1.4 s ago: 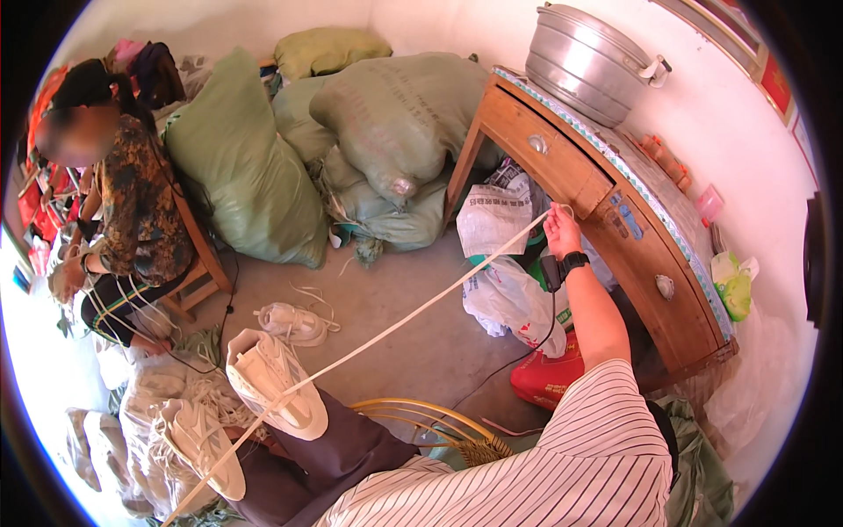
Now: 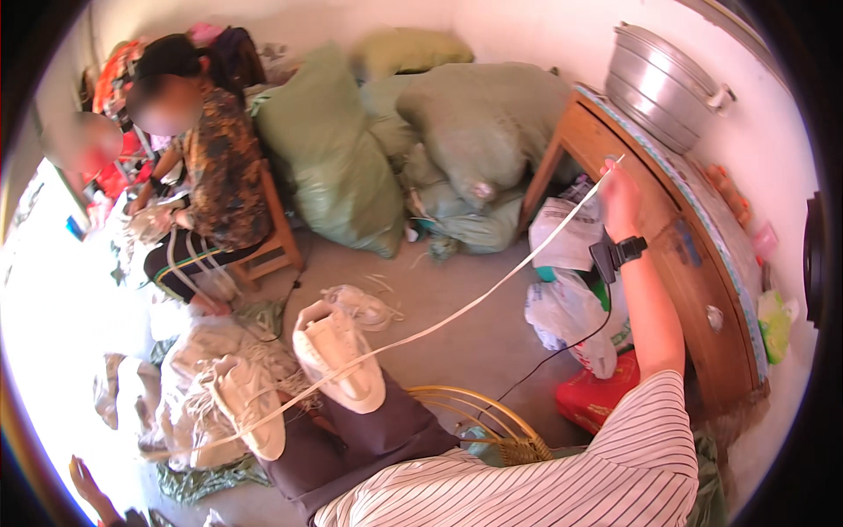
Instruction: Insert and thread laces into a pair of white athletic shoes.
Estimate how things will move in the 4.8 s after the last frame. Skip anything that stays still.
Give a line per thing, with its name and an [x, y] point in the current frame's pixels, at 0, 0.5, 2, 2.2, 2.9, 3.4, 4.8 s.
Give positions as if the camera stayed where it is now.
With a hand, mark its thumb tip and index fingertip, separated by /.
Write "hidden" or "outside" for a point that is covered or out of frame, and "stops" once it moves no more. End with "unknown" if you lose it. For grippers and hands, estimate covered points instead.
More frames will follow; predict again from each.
white shoelace: [375, 352] [187, 466] [223, 373] [231, 363] [236, 343] [231, 345] [222, 353]
right hand: [621, 166]/[614, 161] [279, 290]/[268, 291] [228, 363]/[229, 369] [235, 354]/[235, 362] [243, 320]/[234, 314] [238, 335]/[234, 327] [229, 351]/[224, 339]

